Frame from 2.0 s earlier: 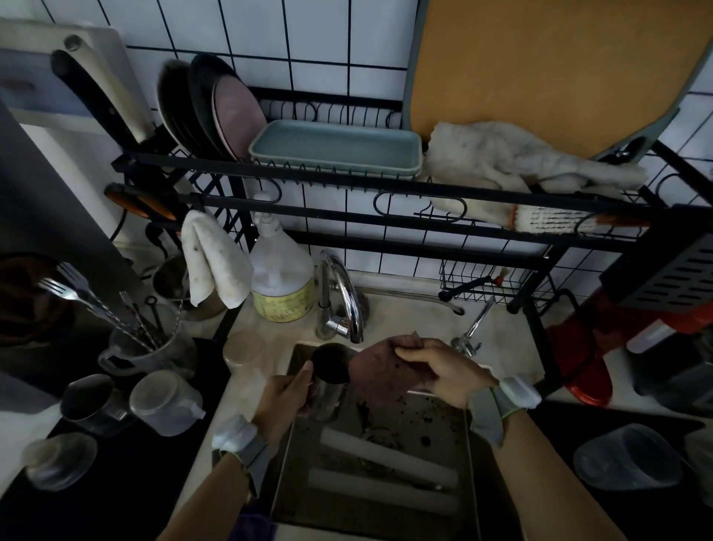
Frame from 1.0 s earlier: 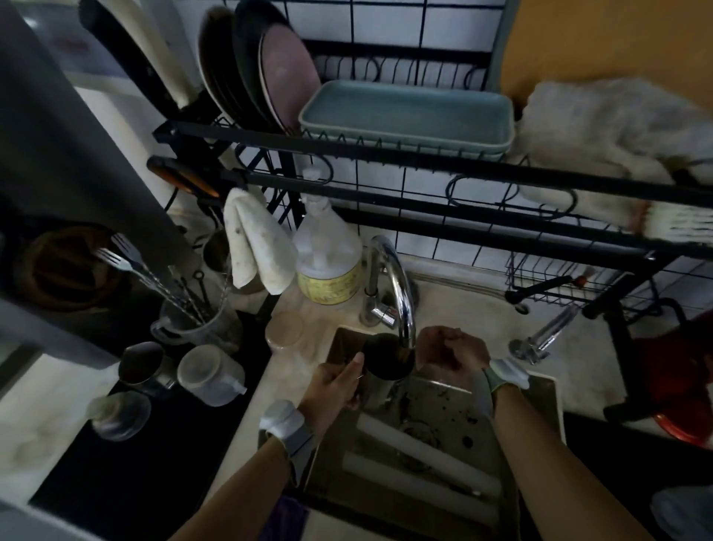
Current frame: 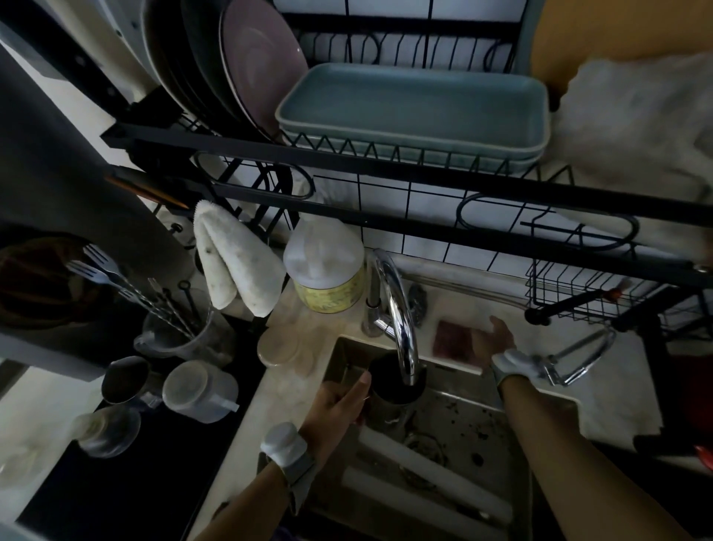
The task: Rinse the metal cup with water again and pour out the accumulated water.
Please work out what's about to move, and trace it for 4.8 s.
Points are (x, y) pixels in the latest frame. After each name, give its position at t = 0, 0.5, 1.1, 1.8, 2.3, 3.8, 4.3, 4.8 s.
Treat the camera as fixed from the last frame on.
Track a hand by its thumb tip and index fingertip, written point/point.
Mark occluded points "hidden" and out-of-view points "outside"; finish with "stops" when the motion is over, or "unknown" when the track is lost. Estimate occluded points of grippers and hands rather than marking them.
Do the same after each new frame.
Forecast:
stainless steel cup with handle: (394, 388) (399, 400) (399, 398) (398, 404) (399, 405) (389, 411) (372, 453) (373, 473)
reddish-brown sponge pad: (457, 342) (470, 350) stops
left hand: (370, 375)/(357, 426) (373, 385)/(362, 435) (376, 384)/(367, 432) (372, 389)/(368, 439) (374, 388)/(368, 440) (365, 395)/(355, 449) (350, 435)/(334, 496) (352, 449)/(342, 503)
right hand: (475, 331)/(486, 321) (409, 307)/(417, 330) (420, 328)/(418, 339) (415, 315)/(420, 335) (416, 315)/(418, 334) (417, 319)/(413, 342) (439, 388)/(440, 431) (460, 438)/(456, 480)

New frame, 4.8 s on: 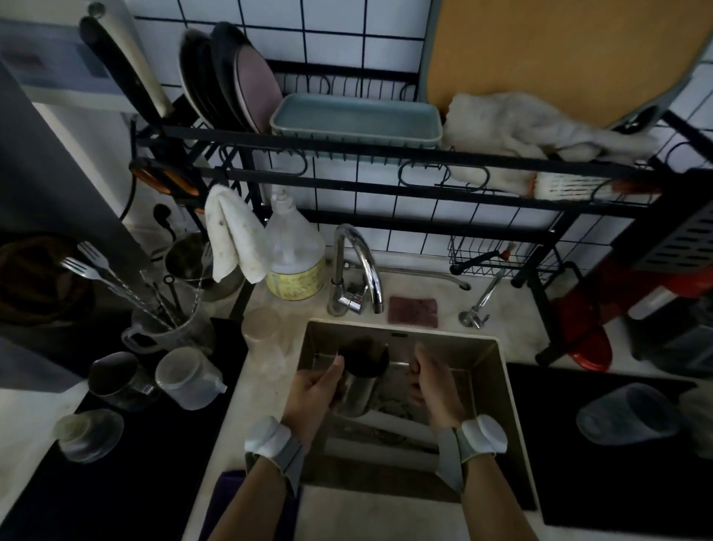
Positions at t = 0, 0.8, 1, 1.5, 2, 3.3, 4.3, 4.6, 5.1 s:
stainless steel cup with handle: (360, 376) (368, 383) (374, 382) (385, 372) (382, 385) (375, 378) (380, 361) (376, 362) (374, 371)
left hand: (342, 362)/(340, 404) (351, 359)/(344, 397) (349, 363)/(329, 398) (359, 359)/(351, 405) (359, 351)/(344, 383) (359, 348)/(349, 385) (355, 348)/(336, 386) (348, 341)/(326, 377) (349, 350)/(330, 384)
right hand: (416, 347)/(417, 372) (434, 351)/(434, 377) (434, 354)/(436, 382) (435, 359)/(434, 388) (434, 358)/(437, 387) (429, 358)/(429, 385) (430, 357)/(417, 360) (431, 360)/(416, 366) (433, 368)/(420, 370)

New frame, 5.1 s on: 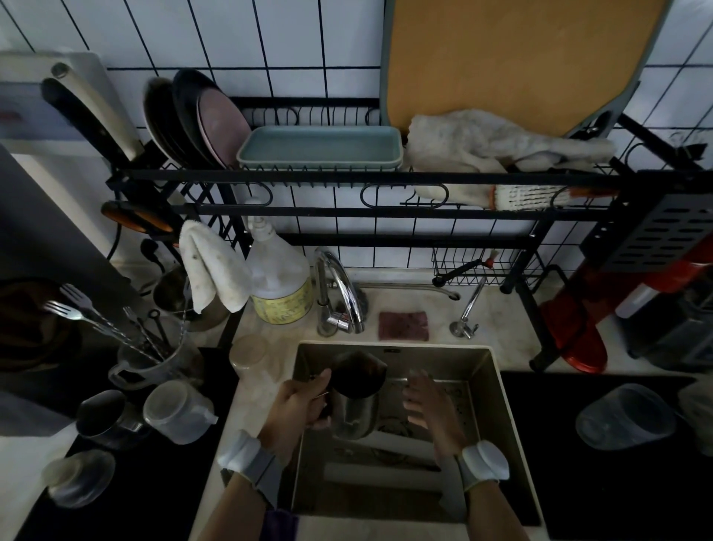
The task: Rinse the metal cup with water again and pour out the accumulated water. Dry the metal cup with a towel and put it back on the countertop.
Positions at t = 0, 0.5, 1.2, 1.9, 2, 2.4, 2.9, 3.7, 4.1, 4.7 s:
stainless steel cup with handle: (356, 393) (348, 371) (333, 369) (334, 354) (334, 354) (331, 353) (334, 356) (349, 393) (333, 395) (246, 384)
left hand: (331, 372)/(312, 409) (347, 370)/(325, 406) (356, 379)/(341, 398) (359, 375)/(343, 377) (358, 376)/(343, 377) (351, 377)/(341, 377) (347, 418)/(339, 405) (345, 366)/(336, 397) (308, 364)/(281, 394) (212, 358)/(180, 399)
right hand: (422, 383)/(411, 386) (423, 376)/(410, 382) (428, 368)/(416, 371) (426, 368)/(412, 370) (426, 369)/(412, 371) (429, 371)/(415, 372) (430, 373)/(416, 374) (425, 369)/(413, 373) (410, 352)/(395, 358) (325, 299)/(311, 317)

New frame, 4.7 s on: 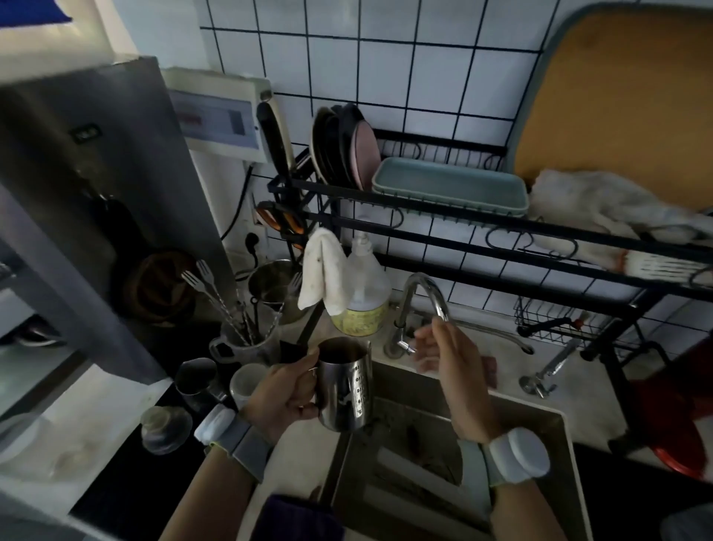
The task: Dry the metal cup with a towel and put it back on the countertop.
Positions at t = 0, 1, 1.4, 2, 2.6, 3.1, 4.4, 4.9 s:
stainless steel cup with handle: (344, 384) (290, 347) (292, 346) (322, 346) (371, 346) (367, 335) (388, 333) (387, 328)
small white towel: (323, 271) (313, 267) (313, 266) (353, 288) (384, 306) (394, 335) (407, 307) (408, 325)
left hand: (317, 352)/(291, 381) (261, 322)/(236, 349) (262, 321)/(236, 351) (285, 322)/(263, 355) (343, 320)/(324, 356) (330, 312)/(312, 348) (360, 305)/(350, 341) (357, 303)/(349, 339)
right hand: (436, 323)/(417, 337) (304, 251)/(318, 255) (314, 248)/(318, 256) (347, 288)/(347, 282) (398, 310)/(395, 284) (401, 349)/(404, 320) (416, 309)/(421, 281) (409, 339)/(424, 305)

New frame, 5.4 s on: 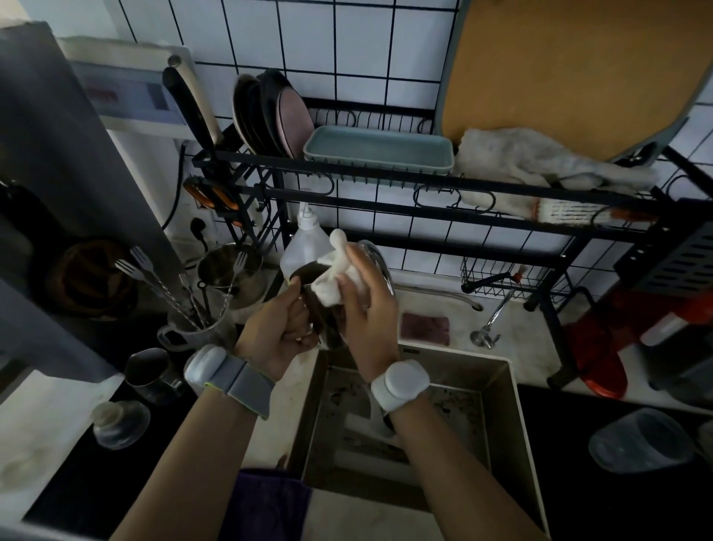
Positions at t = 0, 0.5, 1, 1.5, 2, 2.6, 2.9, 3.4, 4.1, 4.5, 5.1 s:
stainless steel cup with handle: (323, 306) (303, 291) (309, 309) (306, 299) (291, 284) (290, 280) (294, 268) (339, 250) (313, 246) (228, 271) (151, 350)
small white towel: (335, 271) (340, 303) (326, 279) (341, 288) (332, 304) (342, 329) (350, 329) (340, 339) (331, 336) (315, 325) (254, 344)
left hand: (298, 279)/(287, 315) (266, 271)/(252, 308) (292, 284)/(295, 312) (273, 277)/(264, 315) (254, 266)/(243, 305) (246, 261)/(232, 303) (253, 242)/(226, 282) (302, 200)/(246, 227) (267, 209)/(220, 249) (190, 270)/(181, 328) (130, 365)/(146, 419)
right hand: (344, 276)/(350, 248) (345, 313)/(350, 283) (332, 291)/(335, 261) (351, 294)/(348, 271) (344, 309)/(340, 285) (354, 315)/(347, 302) (366, 317)/(356, 303) (356, 325)/(345, 326) (345, 318)/(334, 314) (332, 310)/(321, 299) (271, 327)/(256, 317)

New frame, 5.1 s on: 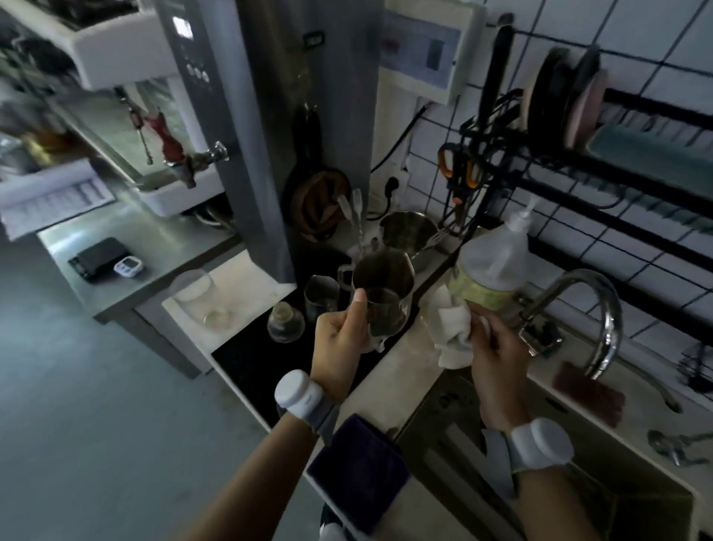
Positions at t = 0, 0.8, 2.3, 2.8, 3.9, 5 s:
stainless steel cup with handle: (383, 292) (329, 351) (328, 360) (338, 353) hidden hidden
small white towel: (449, 326) (400, 337) (405, 347) (418, 337) (490, 268) (491, 239)
left hand: (360, 296)/(361, 348) (310, 357)/(299, 392) (314, 363)/(311, 377) (343, 327)/(340, 327) (495, 217)/(502, 218) (488, 196)/(502, 192)
right hand: (474, 319)/(462, 301) (419, 327)/(406, 311) (422, 335)/(409, 322) (437, 329)/(425, 314) (527, 231)/(514, 240) (519, 199)/(512, 200)

